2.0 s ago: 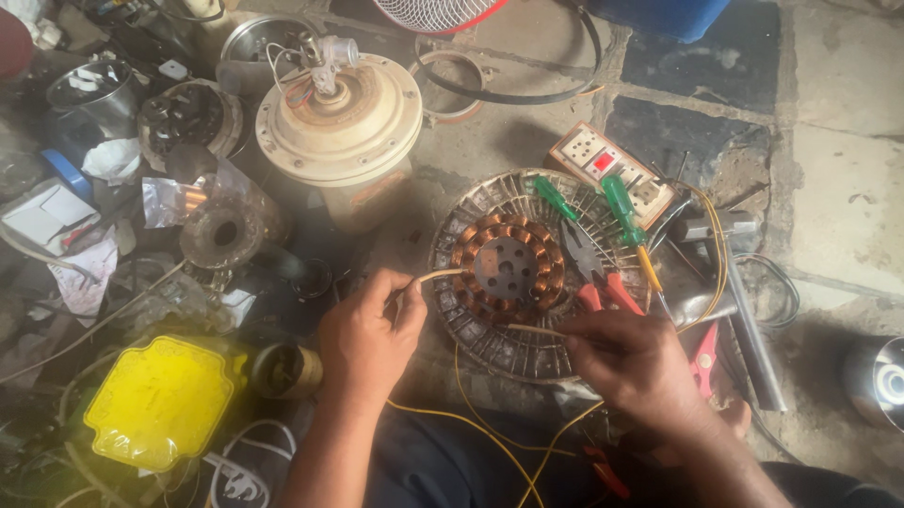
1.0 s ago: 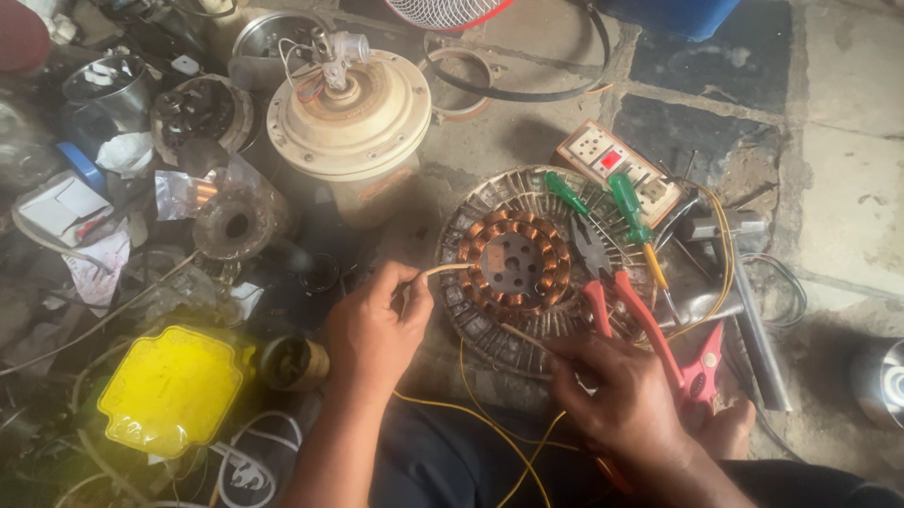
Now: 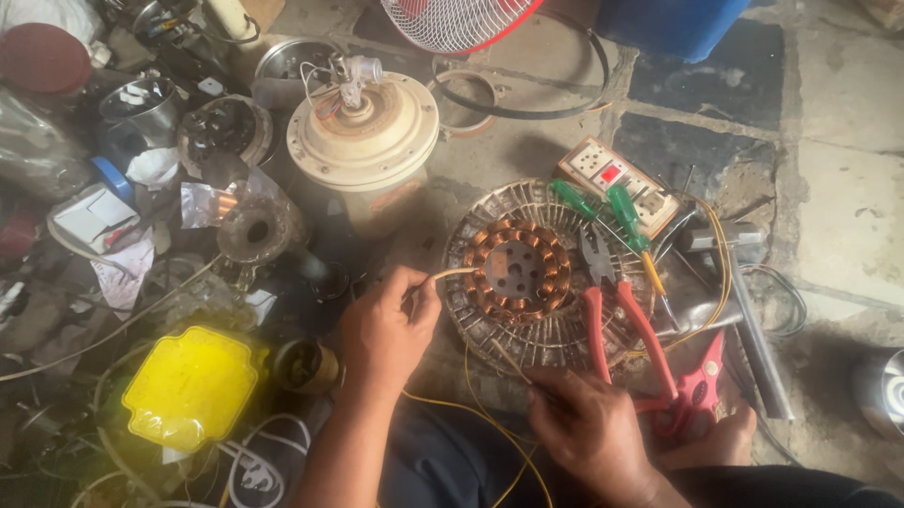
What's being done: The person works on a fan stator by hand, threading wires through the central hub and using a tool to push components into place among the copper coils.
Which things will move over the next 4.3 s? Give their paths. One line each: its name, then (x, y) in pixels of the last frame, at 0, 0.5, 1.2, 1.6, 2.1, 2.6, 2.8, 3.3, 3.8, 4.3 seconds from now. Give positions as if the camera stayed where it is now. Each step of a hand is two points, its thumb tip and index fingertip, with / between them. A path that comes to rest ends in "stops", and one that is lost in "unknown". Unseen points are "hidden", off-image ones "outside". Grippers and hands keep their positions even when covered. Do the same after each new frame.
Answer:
yellow test lead wire: (520, 371) (517, 365) (516, 368) (517, 369) (564, 305) (600, 254) (603, 260) (587, 283) stops
right hand: (534, 394)/(535, 370) (536, 393)/(534, 368) (534, 393)/(533, 369) (535, 392)/(531, 369) (592, 350)/(592, 323) (633, 288)/(630, 263) (649, 284)/(637, 261) (634, 299)/(623, 278) (621, 299)/(613, 279) (622, 298)/(614, 278)

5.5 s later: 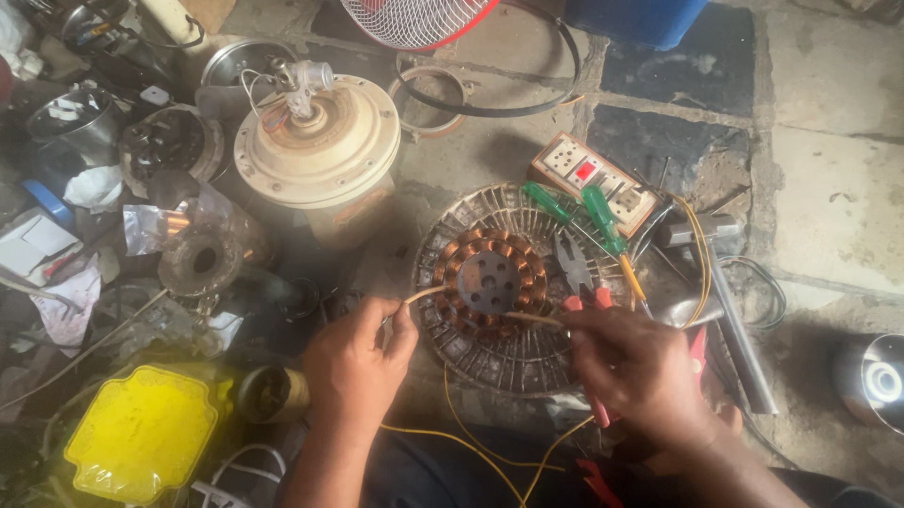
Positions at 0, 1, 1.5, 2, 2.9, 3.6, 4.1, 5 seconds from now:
yellow test lead wire: (418, 295) (423, 310) (432, 324) stops
left hand: (404, 307)/(392, 312) (408, 320)/(396, 324) (419, 331)/(405, 331) stops
right hand: (588, 335)/(574, 311) (573, 348)/(561, 324) stops

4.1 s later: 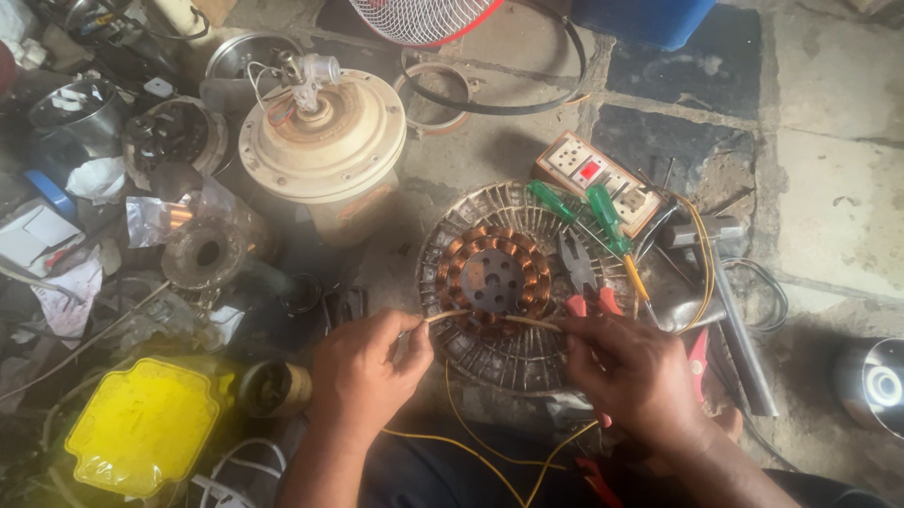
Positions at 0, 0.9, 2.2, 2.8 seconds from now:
yellow test lead wire: (438, 316) (439, 319) (441, 322) (455, 332)
left hand: (424, 325)/(411, 326) (426, 329)/(414, 327) (430, 330)/(416, 328) (447, 339)/(433, 340)

